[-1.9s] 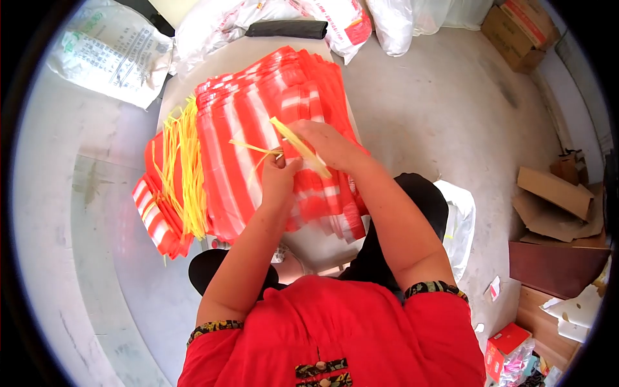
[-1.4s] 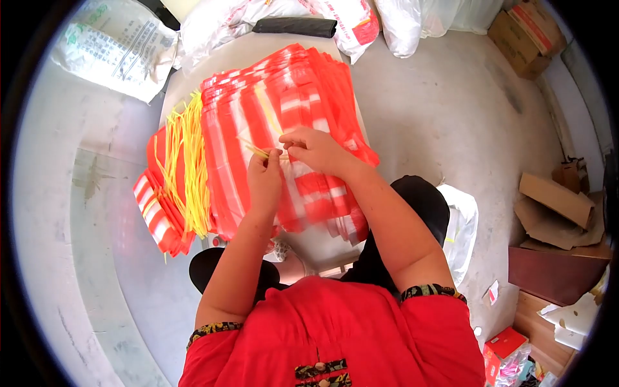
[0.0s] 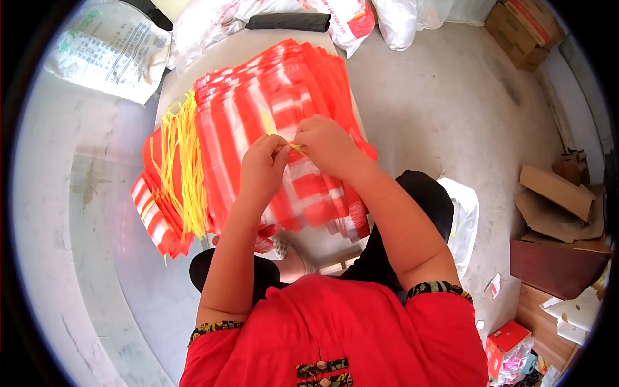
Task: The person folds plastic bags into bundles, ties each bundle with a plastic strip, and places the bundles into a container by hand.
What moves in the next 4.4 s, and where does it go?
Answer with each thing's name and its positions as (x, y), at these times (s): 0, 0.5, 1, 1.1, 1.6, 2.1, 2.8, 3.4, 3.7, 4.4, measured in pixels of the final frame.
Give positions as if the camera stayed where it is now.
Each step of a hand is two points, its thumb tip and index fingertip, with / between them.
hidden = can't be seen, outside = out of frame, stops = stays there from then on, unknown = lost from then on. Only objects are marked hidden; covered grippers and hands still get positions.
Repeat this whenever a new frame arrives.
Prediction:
left hand: (287, 147)/(283, 147) (281, 143)/(282, 145) (282, 152)/(276, 156) (282, 152)/(275, 157) (282, 152)/(276, 156) (291, 148)/(289, 148) (290, 141)/(293, 149) (293, 158)/(293, 158) (291, 156)/(296, 160) (291, 153)/(296, 160)
right hand: (302, 147)/(299, 144) (298, 135)/(301, 135) (312, 141)/(314, 140) (310, 141)/(316, 140) (287, 141)/(301, 144) (291, 148)/(298, 148) (299, 147)/(299, 141) (297, 151)/(291, 146) (301, 149)/(294, 147) (305, 151)/(299, 137)

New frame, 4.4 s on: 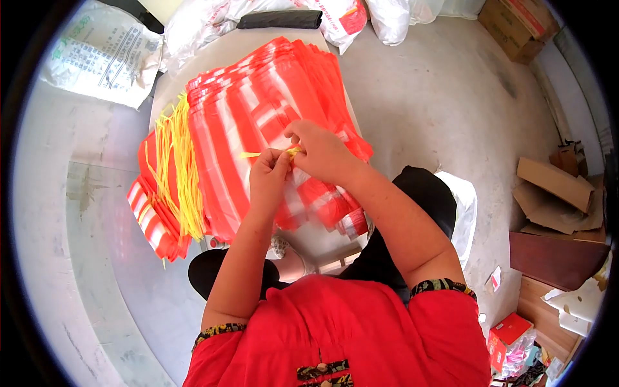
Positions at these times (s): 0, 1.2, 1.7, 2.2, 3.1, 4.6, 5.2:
folded red-and-white striped bag bundle: (300, 172) (287, 171) (296, 186) (319, 179) (323, 200) (465, 244) (432, 231)
yellow plastic tie strip: (291, 151) (282, 163) (292, 178) (316, 170) hidden (467, 235) (435, 224)
left hand: (285, 151)/(290, 158) (273, 180)/(287, 168) (289, 196)/(294, 186) (324, 199)/(315, 181) (323, 225)/(322, 209) (289, 255)/(291, 252) (302, 261)/(298, 258)
right hand: (298, 149)/(292, 135) (309, 155)/(288, 142) (307, 175)/(300, 144) (331, 166)/(331, 137) (298, 198)/(298, 192) (469, 248)/(472, 226) (431, 252)/(438, 240)

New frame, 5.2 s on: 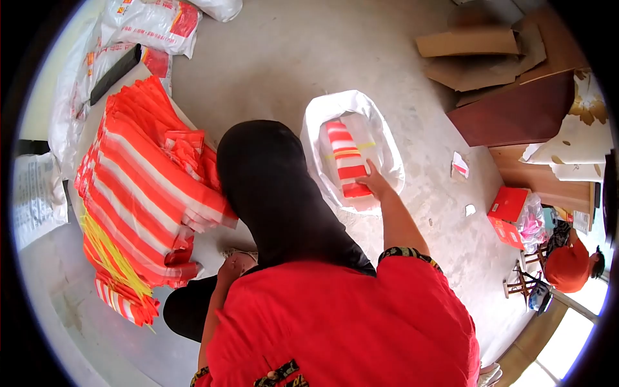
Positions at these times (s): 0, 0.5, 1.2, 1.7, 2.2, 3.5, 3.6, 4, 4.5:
left hand: (238, 261)/(237, 260) (240, 264)/(238, 261) (239, 265)/(238, 264) (240, 267)/(240, 265) (241, 266)/(241, 268) (207, 273)/(214, 270) (182, 286)/(190, 276) (132, 279)/(134, 258) (132, 288)/(132, 271)
right hand: (357, 180)/(360, 164) (349, 172)/(353, 158) (332, 178)/(327, 170) (337, 171)/(334, 161) (346, 157)/(347, 150) (138, 228)/(123, 219) (137, 229)/(122, 221) (157, 233)/(143, 231) (159, 245)/(157, 245)

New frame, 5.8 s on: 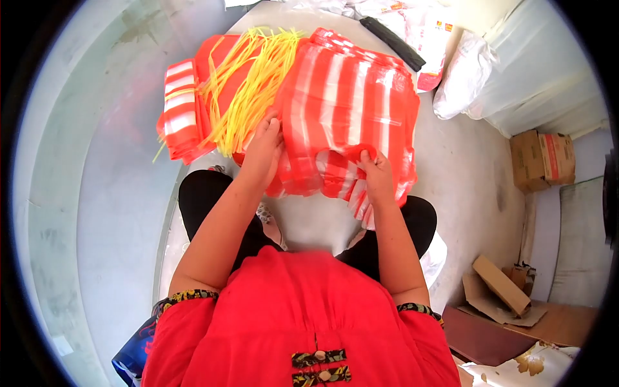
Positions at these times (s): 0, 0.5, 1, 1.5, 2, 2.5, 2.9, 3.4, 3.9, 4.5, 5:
sheaf of red-and-white striped plastic bags: (346, 104) (347, 107) (350, 105) (350, 104) (349, 105) (349, 104) (349, 104) (349, 104) (340, 122) (340, 121) (343, 112)
left hand: (274, 117)/(279, 111) (274, 158)/(281, 151) (272, 162)/(290, 162) (276, 154)/(305, 161) (283, 177)/(306, 195) (292, 174)/(315, 185) (296, 189)/(289, 191) (306, 141)/(289, 127) (277, 186)/(268, 162) (265, 174)/(268, 149) (300, 153)/(298, 143)
right hand: (363, 150)/(355, 148) (363, 150)/(358, 147) (365, 150)/(359, 145) (366, 150)/(359, 149) (365, 151)/(359, 145) (366, 150)/(359, 146) (366, 150)/(359, 147) (365, 153)/(357, 148) (323, 186)/(319, 171) (288, 205)/(276, 198) (353, 161)/(358, 145)

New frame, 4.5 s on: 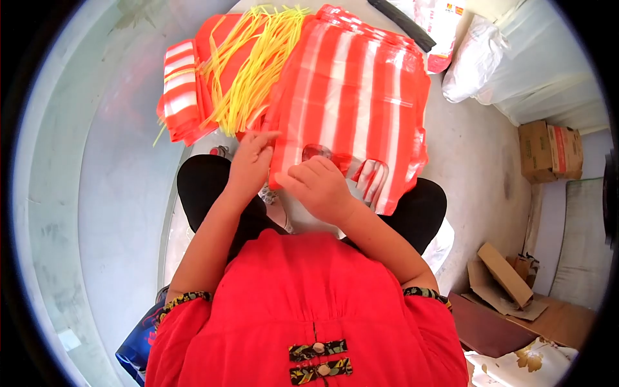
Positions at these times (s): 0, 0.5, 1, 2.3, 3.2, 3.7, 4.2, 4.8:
sheaf of red-and-white striped plastic bags: (348, 99) (356, 88) (359, 88) (361, 90) (371, 88) (368, 96) (361, 91) (363, 87)
left hand: (270, 153)/(273, 126) (307, 130)/(305, 121) (323, 125)/(326, 112) (333, 148)/(355, 136) (342, 137)/(346, 131) (327, 155)/(355, 143) (334, 153)/(354, 145) (337, 160)/(341, 155)
right hand: (294, 186)/(282, 178) (362, 140)/(368, 124) (359, 143)/(363, 128) (409, 146)/(411, 136) (419, 140)/(422, 130) (397, 194)/(413, 172) (377, 144)/(376, 125) (363, 123)/(355, 118)

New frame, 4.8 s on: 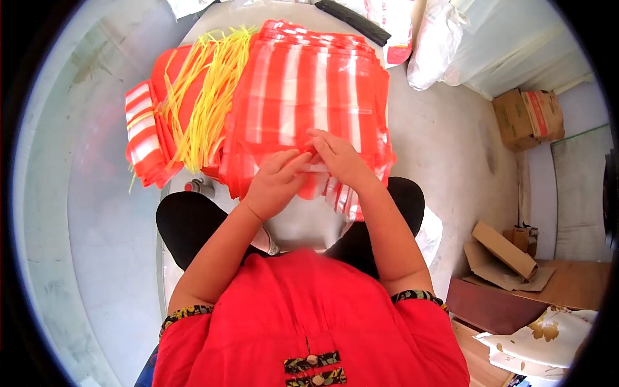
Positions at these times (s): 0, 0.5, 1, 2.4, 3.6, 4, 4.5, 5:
sheaf of red-and-white striped plastic bags: (309, 102) (309, 100) (312, 100) (311, 102) (316, 101) (315, 98) (320, 118) (318, 133)
left hand: (297, 180)/(300, 175) (297, 173)/(302, 163) (303, 154)/(296, 151) (262, 156)/(259, 144) (251, 133)/(248, 130) (251, 151)/(259, 127) (246, 152)/(250, 138) (259, 123)/(249, 124)
right hand: (315, 139)/(309, 133) (332, 172)/(325, 157) (322, 173)/(319, 159) (331, 151)/(328, 146) (366, 149)/(362, 144) (361, 164)/(359, 141) (380, 162)/(375, 148) (377, 143)/(381, 137)

